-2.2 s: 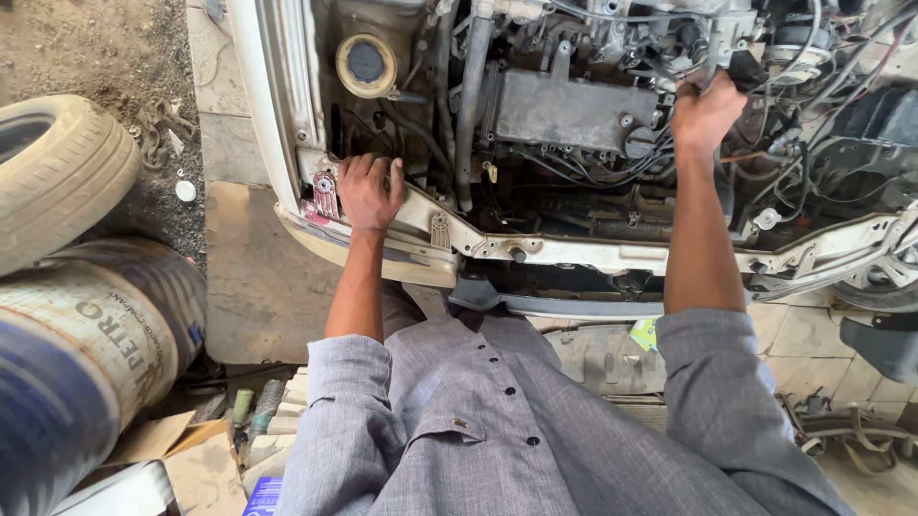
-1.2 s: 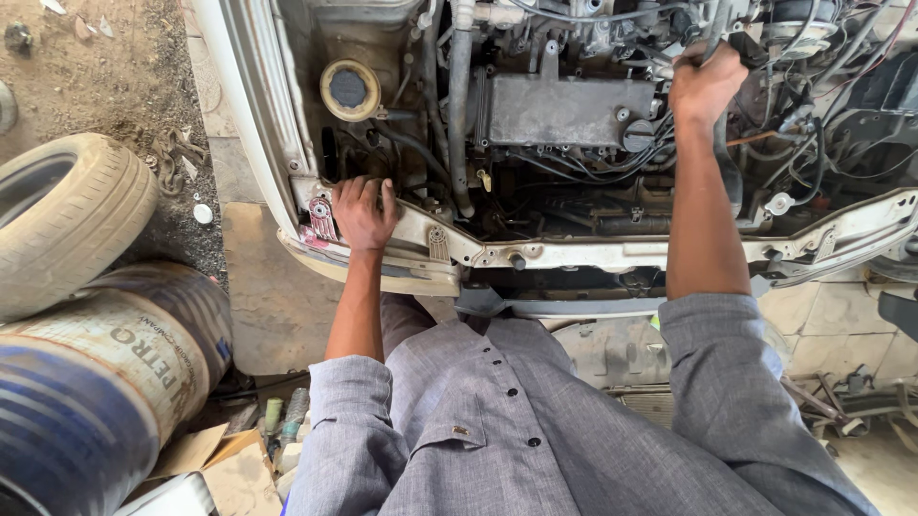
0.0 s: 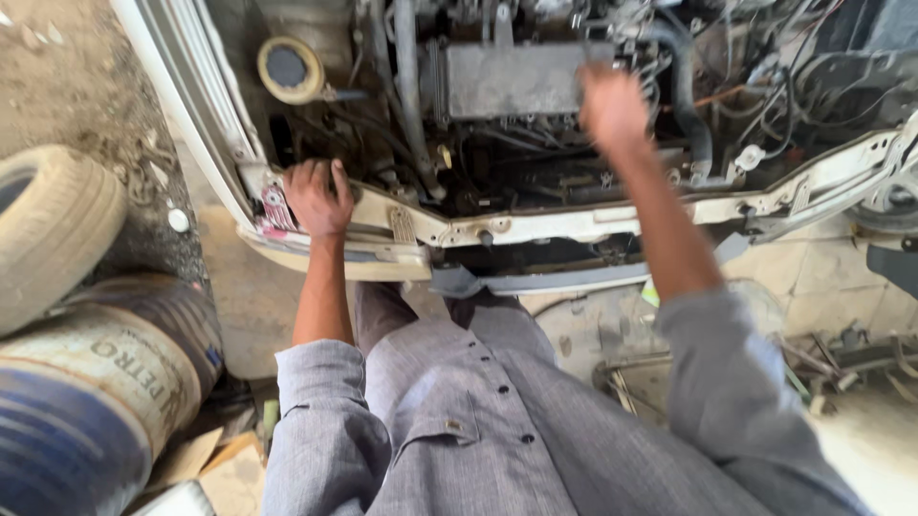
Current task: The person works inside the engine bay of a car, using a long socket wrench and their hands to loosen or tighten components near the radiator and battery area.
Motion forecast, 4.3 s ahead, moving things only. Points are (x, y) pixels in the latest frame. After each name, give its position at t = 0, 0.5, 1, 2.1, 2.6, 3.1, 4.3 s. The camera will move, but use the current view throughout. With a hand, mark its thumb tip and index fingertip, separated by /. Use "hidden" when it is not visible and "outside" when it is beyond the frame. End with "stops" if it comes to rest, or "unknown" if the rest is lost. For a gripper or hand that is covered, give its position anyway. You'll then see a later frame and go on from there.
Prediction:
long metal T-handle socket wrench: (590, 57) (579, 282) (529, 342) (799, 412) outside outside outside
left hand: (336, 161)/(331, 169) (342, 149)/(322, 149) (403, 291)/(391, 271) (574, 334)/(559, 321) (658, 293)/(637, 282) (754, 251)/(738, 247) (906, 131)/(898, 116)
right hand: (595, 108)/(586, 78) (591, 333)/(596, 329) (550, 377)/(551, 372) (818, 438)/(815, 433) outside outside outside

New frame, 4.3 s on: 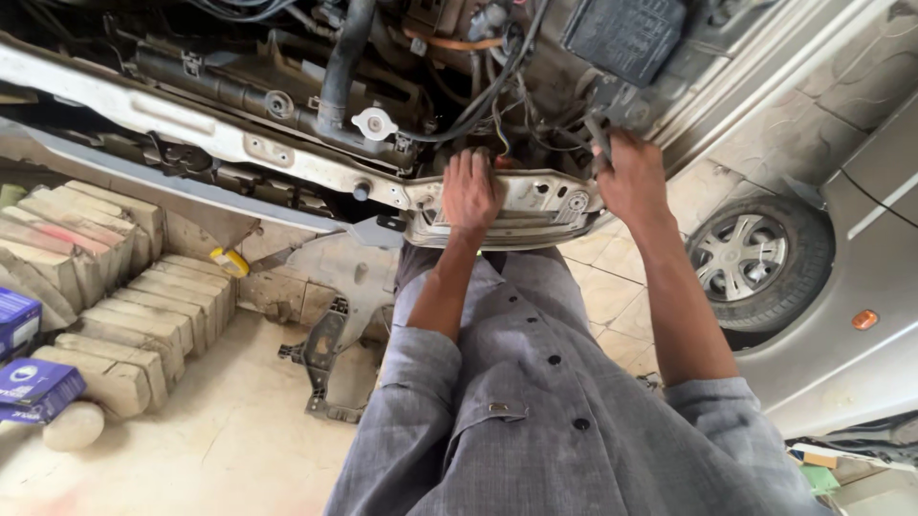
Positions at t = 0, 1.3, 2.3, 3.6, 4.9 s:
long metal T-handle socket wrench: (585, 139) (557, 142) (557, 181) (567, 155) (583, 141)
left hand: (491, 174)/(485, 153) (496, 172)/(487, 166) (520, 178)/(506, 168) (290, 64)/(282, 59) (303, 76)/(290, 59)
right hand: (598, 150)/(603, 141) (601, 168)/(601, 162) (569, 211)/(569, 202) (553, 206)/(555, 199) (576, 209)/(568, 211)

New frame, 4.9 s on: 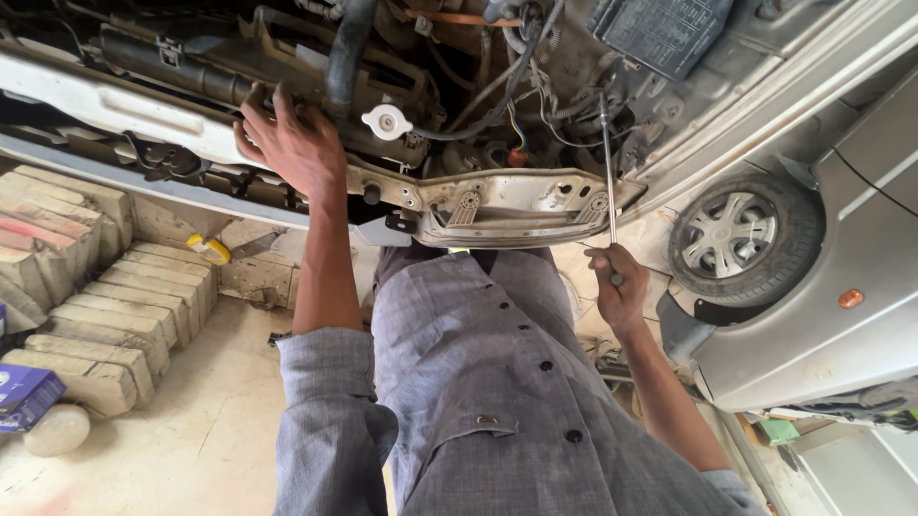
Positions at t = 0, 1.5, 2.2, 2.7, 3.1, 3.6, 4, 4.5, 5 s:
long metal T-handle socket wrench: (610, 179) (548, 207) (588, 120) (587, 108) (588, 110) (588, 96) (585, 83) (575, 78) (571, 70)
left hand: (302, 107)/(288, 88) (353, 70)/(317, 50) (352, 65)/(326, 48) (358, 57)/(334, 43) (395, 54)/(392, 38) outside/(519, 16) outside outside (474, 36)/outside
right hand: (599, 254)/(590, 252) (496, 242)/(498, 239) (485, 76)/(487, 67) (481, 78)/(486, 71) (481, 79)/(488, 73) (496, 88)/(533, 68) (609, 69)/(596, 70) (598, 71)/(586, 72) (603, 69)/(594, 67)

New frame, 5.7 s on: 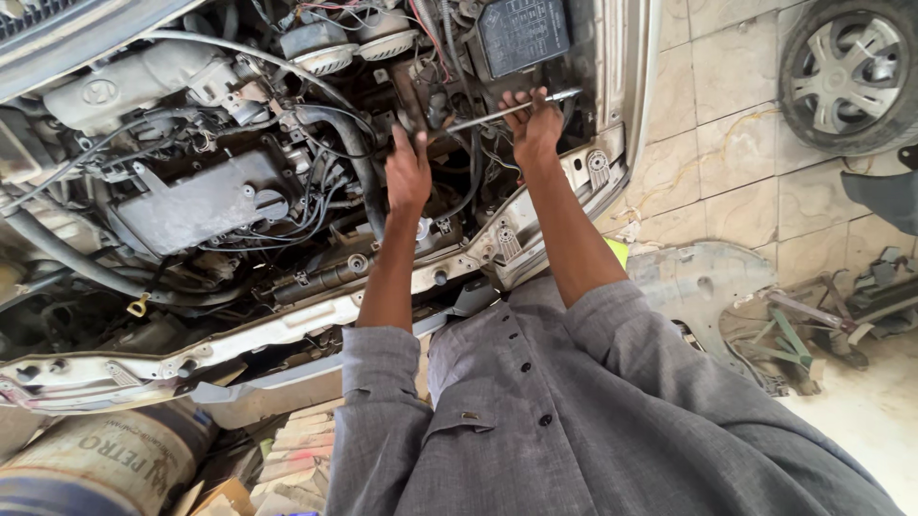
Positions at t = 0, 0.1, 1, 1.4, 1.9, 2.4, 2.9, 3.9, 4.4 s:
long metal T-handle socket wrench: (501, 113) (498, 115) (494, 123) (492, 124) (486, 122) (486, 125) (486, 121) (480, 118) (482, 114)
left hand: (420, 133)/(395, 125) (418, 135)/(397, 127) (419, 145)/(429, 144) (424, 165)/(411, 127) (399, 153)/(400, 136) (410, 153)/(398, 164) (412, 157)/(406, 144) (401, 146)/(394, 158) (398, 158)/(400, 132)

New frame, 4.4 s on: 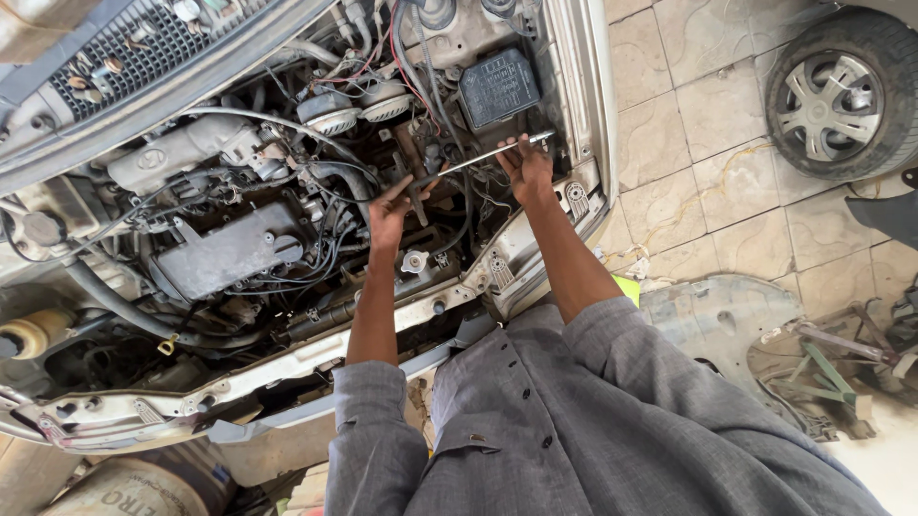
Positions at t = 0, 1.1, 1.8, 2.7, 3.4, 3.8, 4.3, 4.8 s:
left hand: (409, 199)/(410, 178) (415, 200)/(410, 181) (415, 201)/(419, 184) (417, 190)/(411, 196) (411, 190)/(412, 203) (419, 203)/(416, 175) (419, 189)/(414, 193) (421, 190)/(423, 190)

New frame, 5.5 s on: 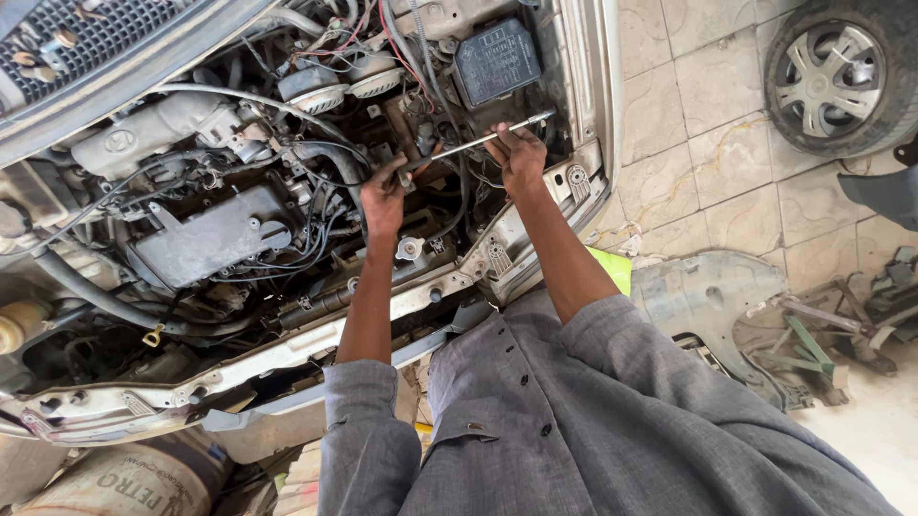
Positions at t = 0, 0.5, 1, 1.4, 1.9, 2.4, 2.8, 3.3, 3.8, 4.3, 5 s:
long metal T-handle socket wrench: (476, 143) (478, 146) (481, 138) (479, 144) (483, 145) (483, 145) (482, 141) (481, 151) (446, 158) (417, 238) (420, 261)
left hand: (409, 173)/(403, 157) (392, 176)/(392, 155) (404, 169)/(392, 157) (404, 168)/(391, 161) (414, 171)/(404, 166) (410, 174)/(411, 185) (404, 187)/(404, 164) (404, 177)/(392, 169) (374, 199)/(379, 191) (341, 270)/(347, 256) (346, 295)/(353, 283)
right hand: (503, 127)/(502, 127) (505, 128)/(506, 125) (504, 121)/(510, 122) (501, 126)/(507, 127) (510, 124)/(508, 126) (507, 121)/(510, 130) (508, 118)/(509, 126) (506, 133)/(508, 131) (448, 158)/(448, 147) (536, 117)/(541, 112) (540, 122)/(539, 125)

